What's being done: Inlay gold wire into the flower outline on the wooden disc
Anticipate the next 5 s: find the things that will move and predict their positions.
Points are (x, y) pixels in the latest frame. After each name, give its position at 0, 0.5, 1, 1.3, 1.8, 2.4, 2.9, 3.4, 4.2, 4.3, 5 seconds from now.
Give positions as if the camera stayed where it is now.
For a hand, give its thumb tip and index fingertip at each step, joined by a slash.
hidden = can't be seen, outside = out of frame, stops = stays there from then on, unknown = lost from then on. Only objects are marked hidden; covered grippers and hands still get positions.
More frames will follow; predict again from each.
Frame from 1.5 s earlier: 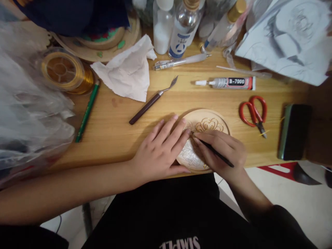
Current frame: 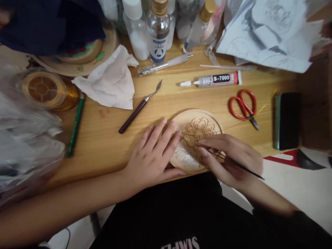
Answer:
black tweezers: (230, 161) (225, 149) (209, 137) (205, 139) (200, 141) (191, 155) (218, 144) (212, 145) (207, 146) stops
strand of gold wire: (244, 122) (249, 123) (241, 126) (243, 125) (236, 127) (200, 186) (200, 106) (200, 101) stops
right hand: (200, 149)/(200, 145) (199, 141)/(200, 136) (189, 133)/(188, 130) (186, 133)/(185, 130) (183, 134)/(180, 130) (180, 143)/(168, 135) (194, 137)/(195, 132) (190, 141)/(191, 135) (188, 139)/(186, 138) stops

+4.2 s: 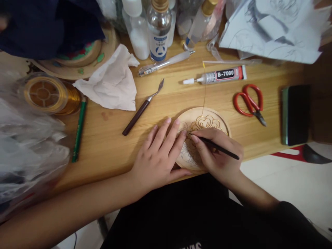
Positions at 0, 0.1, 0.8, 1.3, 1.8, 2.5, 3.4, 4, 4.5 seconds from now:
black tweezers: (214, 145) (213, 144) (213, 144) (211, 144) (241, 149) (232, 146) (226, 163) (208, 158) (205, 156)
strand of gold wire: (205, 98) (205, 98) (205, 98) (204, 100) (206, 100) hidden (168, 95) (171, 93) (180, 99)
right hand: (194, 138)/(192, 137) (193, 138)/(192, 137) (192, 137)/(191, 136) (190, 135)/(191, 137) (212, 136)/(214, 135) (221, 141)/(221, 126) (203, 149)/(208, 138) (192, 144)/(194, 136) (190, 142)/(191, 137)

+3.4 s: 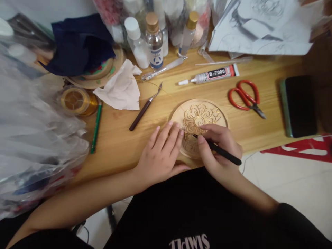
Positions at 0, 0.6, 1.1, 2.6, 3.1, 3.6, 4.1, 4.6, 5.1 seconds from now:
round wooden disc with flower pattern: (199, 129) (194, 131) (189, 131) (189, 131) (197, 130) (203, 132) (202, 142) (202, 142) (200, 145)
black tweezers: (218, 149) (202, 146) (199, 145) (204, 138) (228, 104) (231, 105) (246, 136) (239, 114) (184, 95)
strand of gold wire: (165, 95) (168, 93) (176, 97) (161, 122) hidden hidden hidden hidden hidden
left hand: (192, 167)/(182, 132) (194, 165)/(183, 131) (193, 164)/(182, 131) (191, 162)/(181, 131) (190, 162)/(182, 131) (186, 162)/(184, 136) (200, 163)/(188, 139) (200, 155)/(180, 128) (201, 157)/(184, 129)
right hand: (198, 139)/(201, 128) (188, 136)/(188, 127) (186, 134)/(186, 128) (187, 135)/(186, 135) (206, 110)/(202, 105) (215, 109)/(209, 103) (229, 135)/(225, 126) (226, 122)/(217, 114) (172, 101)/(169, 103)

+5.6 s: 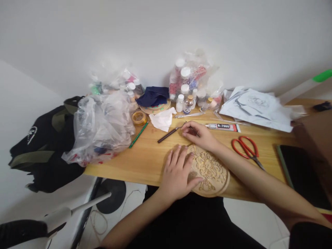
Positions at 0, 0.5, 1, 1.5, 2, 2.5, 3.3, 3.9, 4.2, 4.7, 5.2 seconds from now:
black tweezers: (192, 129) (203, 129) (203, 132) (208, 134) (210, 134) (210, 135) (211, 135) (210, 135) (210, 135) (232, 142) (214, 153)
strand of gold wire: hidden (195, 142) (194, 140) (198, 142) (199, 141) (198, 139) (200, 141) (200, 141) (200, 141) (203, 142) (199, 141)
left hand: (203, 179)/(194, 154) (202, 177)/(193, 154) (202, 177)/(194, 155) (202, 176)/(195, 154) (202, 176)/(196, 154) (200, 175)/(194, 151) (200, 175)/(195, 157) (200, 175)/(195, 153) (202, 177)/(196, 155) (207, 195)/(195, 154) (208, 190)/(195, 154)
right hand: (183, 135)/(182, 131) (191, 134)/(192, 129) (192, 138)/(193, 132) (196, 139)/(197, 135) (197, 140)/(199, 135) (198, 140)/(199, 135) (198, 140)/(200, 136) (199, 140)/(200, 136) (199, 140)/(200, 136) (223, 136)/(210, 142) (207, 158)/(202, 156)

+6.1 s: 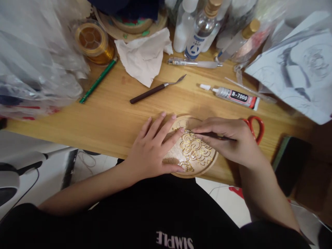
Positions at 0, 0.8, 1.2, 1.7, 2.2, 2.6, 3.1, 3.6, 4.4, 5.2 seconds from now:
black tweezers: (210, 135) (210, 136) (210, 135) (211, 134) (209, 143) (210, 143) (212, 136) (211, 140) (210, 142) (209, 143)
strand of gold wire: (195, 118) (199, 115) (197, 115) (199, 111) (202, 110) (202, 110) (202, 110) (204, 113) (207, 119) hidden
right hand: (197, 138)/(190, 133) (197, 139)/(188, 134) (198, 138)/(190, 135) (197, 137)/(192, 134) (195, 140)/(192, 136) (196, 141)/(192, 136) (200, 139)/(191, 133) (198, 140)/(193, 135) (197, 140)/(191, 136) (194, 141)/(193, 139)

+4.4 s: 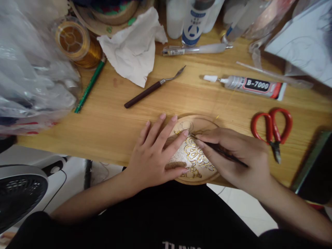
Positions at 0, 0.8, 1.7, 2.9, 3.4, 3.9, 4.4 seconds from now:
black tweezers: (219, 149) (217, 150) (223, 145) (233, 147) (204, 163) (200, 158) (200, 158)
right hand: (203, 146)/(195, 143) (199, 147)/(198, 145) (203, 142)/(201, 141) (207, 142)/(207, 142) (191, 150)/(193, 139) (189, 147)/(191, 136) (189, 147)/(189, 137)

